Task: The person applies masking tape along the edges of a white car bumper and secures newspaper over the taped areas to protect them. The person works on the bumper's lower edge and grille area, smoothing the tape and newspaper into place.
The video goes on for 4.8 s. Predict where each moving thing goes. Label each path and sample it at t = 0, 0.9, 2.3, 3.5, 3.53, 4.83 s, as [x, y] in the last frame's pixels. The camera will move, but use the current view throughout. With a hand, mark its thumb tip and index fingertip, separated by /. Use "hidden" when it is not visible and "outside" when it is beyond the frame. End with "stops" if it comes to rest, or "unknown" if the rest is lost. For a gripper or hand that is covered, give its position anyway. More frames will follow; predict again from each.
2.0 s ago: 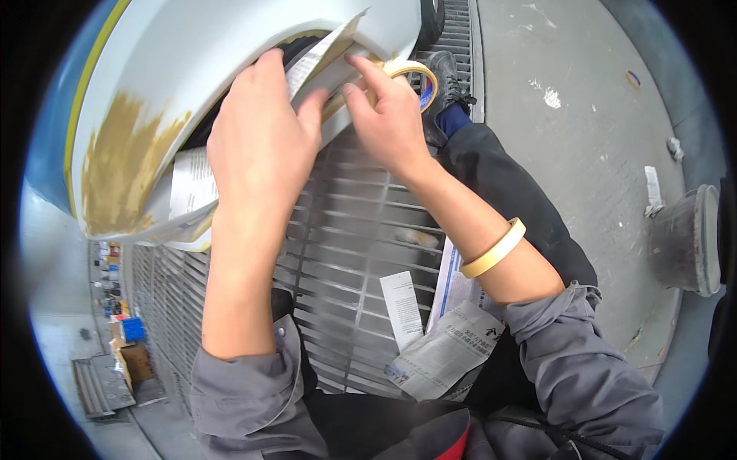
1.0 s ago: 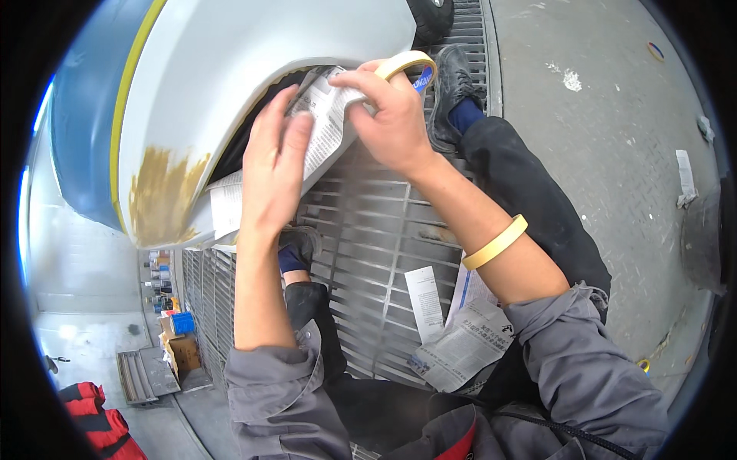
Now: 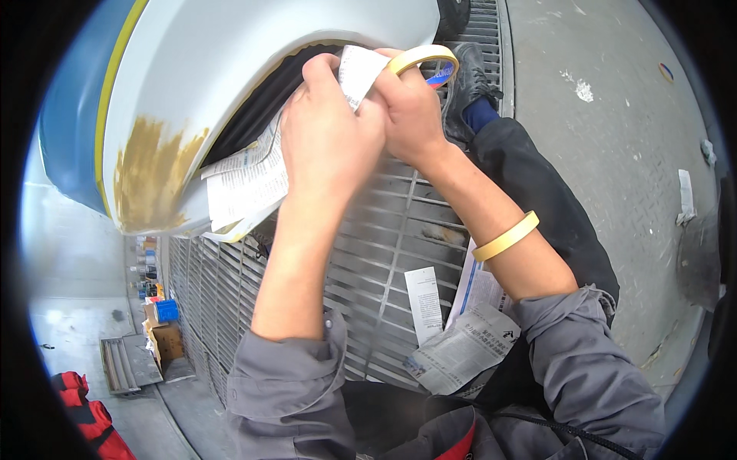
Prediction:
yellow masking tape roll: [424, 67] [413, 64] [434, 53] [449, 37] [448, 38] [438, 37]
folded newspaper sheet: [274, 144] [291, 119] [289, 109] [321, 56] [321, 56] [253, 128]
left hand: [364, 92]/[327, 60] [314, 130]/[289, 107] [280, 93]/[287, 78] [300, 68]/[300, 43] [299, 63]/[299, 42] [313, 55]/[327, 40]
right hand: [363, 88]/[357, 65] [355, 78]/[342, 60] [357, 58]/[365, 47] [363, 44]/[385, 33] [361, 43]/[382, 32] [388, 65]/[378, 63]

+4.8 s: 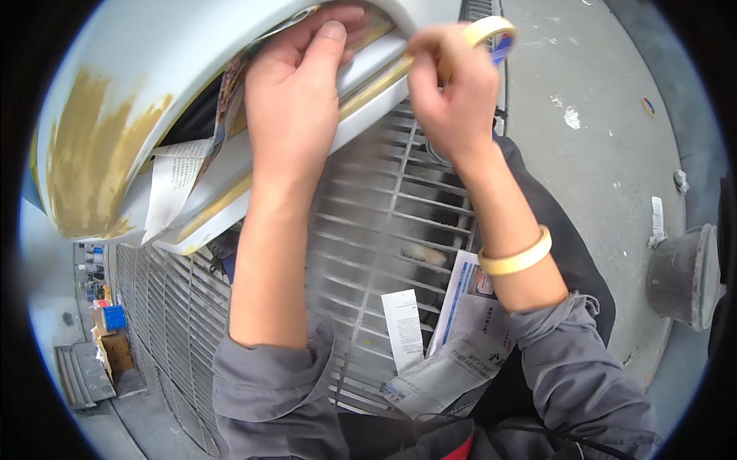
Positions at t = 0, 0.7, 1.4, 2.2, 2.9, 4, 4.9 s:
yellow masking tape roll: [486, 41] [411, 66] [423, 66] [425, 64] [425, 67] [421, 84] [416, 74]
folded newspaper sheet: [229, 109] [224, 118] [228, 114] [229, 113] [235, 116] [248, 103] [224, 98]
left hand: [336, 22]/[354, 10] [362, 45]/[390, 32] [362, 71]/[384, 53] [387, 93]/[382, 56] [372, 53]/[366, 49] [372, 44]/[359, 48] [354, 13]/[341, 20]
right hand: [416, 58]/[407, 53] [406, 156]/[406, 165] [415, 154]/[417, 156] [408, 153]/[414, 156] [418, 151]/[414, 157] [423, 118]/[384, 97] [413, 60]/[392, 24]

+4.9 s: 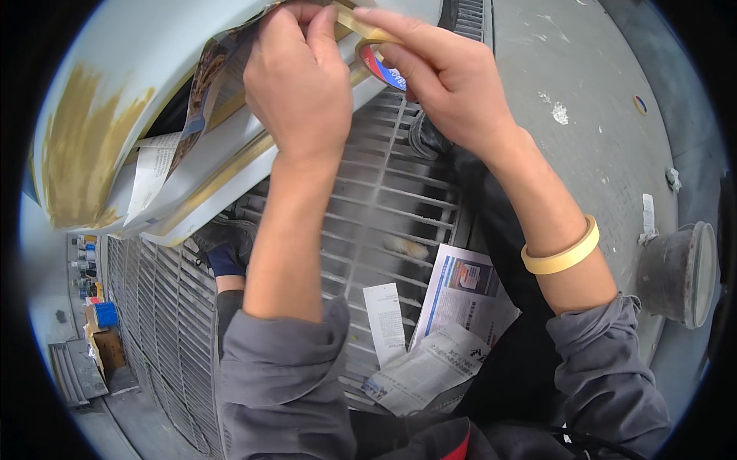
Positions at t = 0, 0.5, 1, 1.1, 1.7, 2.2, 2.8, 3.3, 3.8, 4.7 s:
yellow masking tape roll: [386, 64] [385, 66] [380, 67] [381, 64] [381, 72] [381, 77] [382, 96] [388, 87] [326, 273] [363, 161]
folded newspaper sheet: [205, 92] [211, 91] [203, 100] [208, 98] [208, 96] [208, 95] [208, 85] [218, 82] [223, 91] [231, 90]
left hand: [327, 9]/[316, 16] outside/[317, 11] [336, 3]/[331, 43] [336, 3]/[330, 43] [333, 6]/[328, 43] [350, 11]/[330, 53] [346, 14]/[332, 56] [354, 19]/[321, 47] [345, 30]/[317, 48] [340, 20]/[325, 43]
right hand: [383, 51]/[362, 17] [379, 48]/[363, 18] [374, 47]/[358, 17] [378, 47]/[357, 15] [383, 70]/[365, 23] [375, 67]/[359, 25] [375, 61]/[363, 32] [374, 82]/[369, 66] [335, 308]/[334, 307] [374, 190]/[364, 196]

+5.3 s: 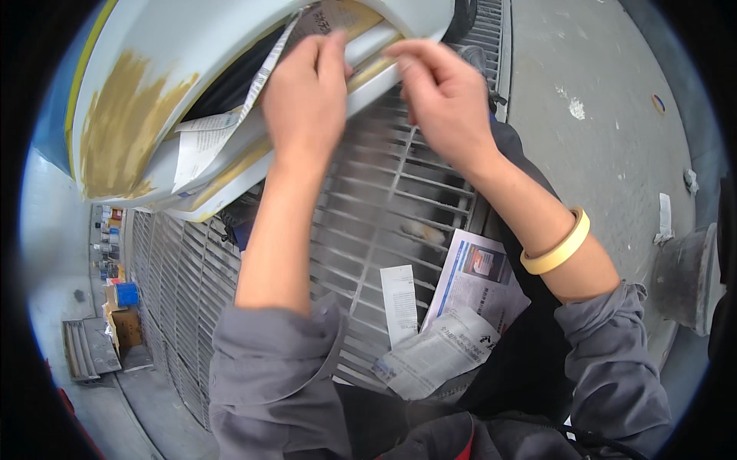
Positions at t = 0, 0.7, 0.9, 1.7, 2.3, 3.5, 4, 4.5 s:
yellow masking tape roll: hidden hidden hidden [374, 9] [358, 0] outside outside outside
folded newspaper sheet: [256, 86] [219, 136] [218, 134] [298, 40] [286, 44] [194, 140] [287, 49] [293, 47]
left hand: [342, 38]/[336, 49] [310, 57]/[309, 18] [323, 42]/[310, 12] [283, 32]/[285, 21] [283, 65]/[268, 44] [272, 68]/[270, 43] [257, 64]/[249, 48] [261, 74]/[257, 61]
right hand: [395, 66]/[386, 59] [351, 15]/[331, 4] [348, 14]/[334, 5] [341, 22]/[320, 8] [330, 20]/[319, 14] [329, 18]/[323, 11] outside [356, 11]/outside

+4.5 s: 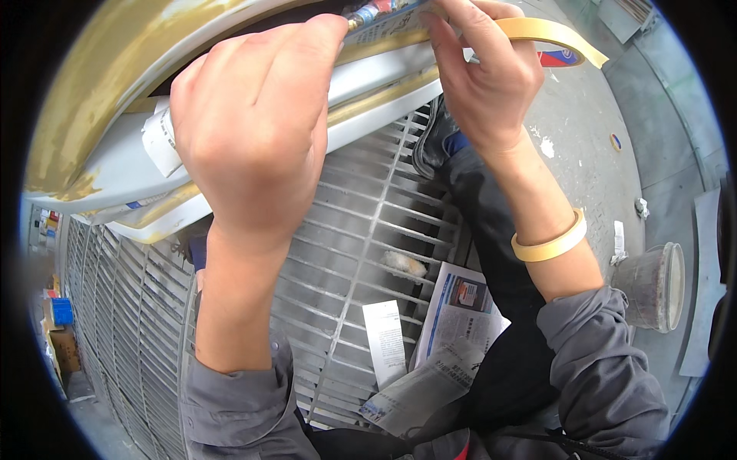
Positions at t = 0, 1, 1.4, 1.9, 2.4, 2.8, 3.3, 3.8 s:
yellow masking tape roll: [544, 43] [521, 22] [567, 18] [567, 17] [573, 18] [576, 20] [567, 15] [553, 20]
folded newspaper sheet: [359, 29] [353, 22] [340, 27] [342, 32] [387, 17] [302, 43] [260, 59] [265, 53]
left hand: [320, 44]/[335, 22] [308, 40]/[322, 17] [301, 30]/[309, 9] [314, 31]/[328, 8] [364, 21]/[357, 11] [255, 70]/[233, 45] [184, 81]/[170, 81] [184, 91]/[158, 83]
right hand: [443, 18]/outside [443, 9]/outside [447, 5]/outside outside outside outside [445, 2]/outside outside

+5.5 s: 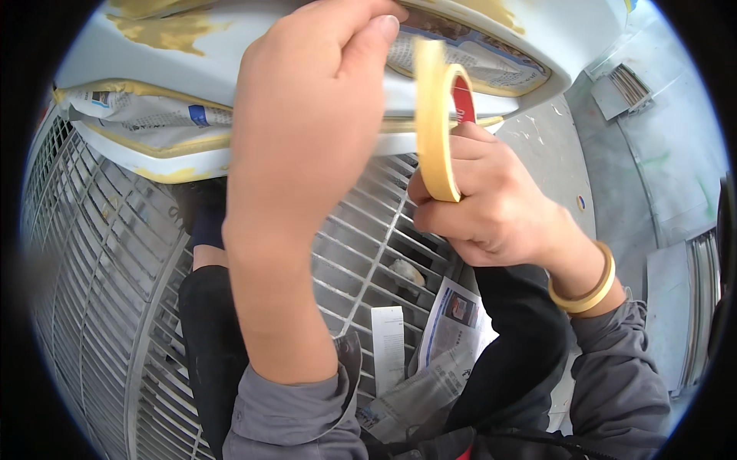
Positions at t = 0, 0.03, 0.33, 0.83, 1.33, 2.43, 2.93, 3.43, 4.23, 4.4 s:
yellow masking tape roll: [449, 130] [448, 129] [451, 102] [481, 106] [507, 97] [505, 96] [500, 93] [495, 99] [551, 112] [551, 110]
folded newspaper sheet: [420, 44] [437, 43] [411, 43] stops
left hand: [395, 23]/[389, 16] [391, 23]/[389, 20] [404, 46]/[395, 49] [402, 27]/[388, 29] outside/[367, 8] [339, 13]/[310, 27] outside [345, 10]/outside [408, 29]/[471, 6] [444, 40]/[505, 24]
right hand: [452, 201]/[436, 202] [456, 206]/[445, 208] [486, 189]/[484, 188] [495, 146]/[447, 133] [523, 72]/[481, 42] [515, 63]/[479, 36] [510, 57]/[472, 33] [522, 85]/[486, 48] [551, 87]/[528, 61] [547, 85]/[528, 58]

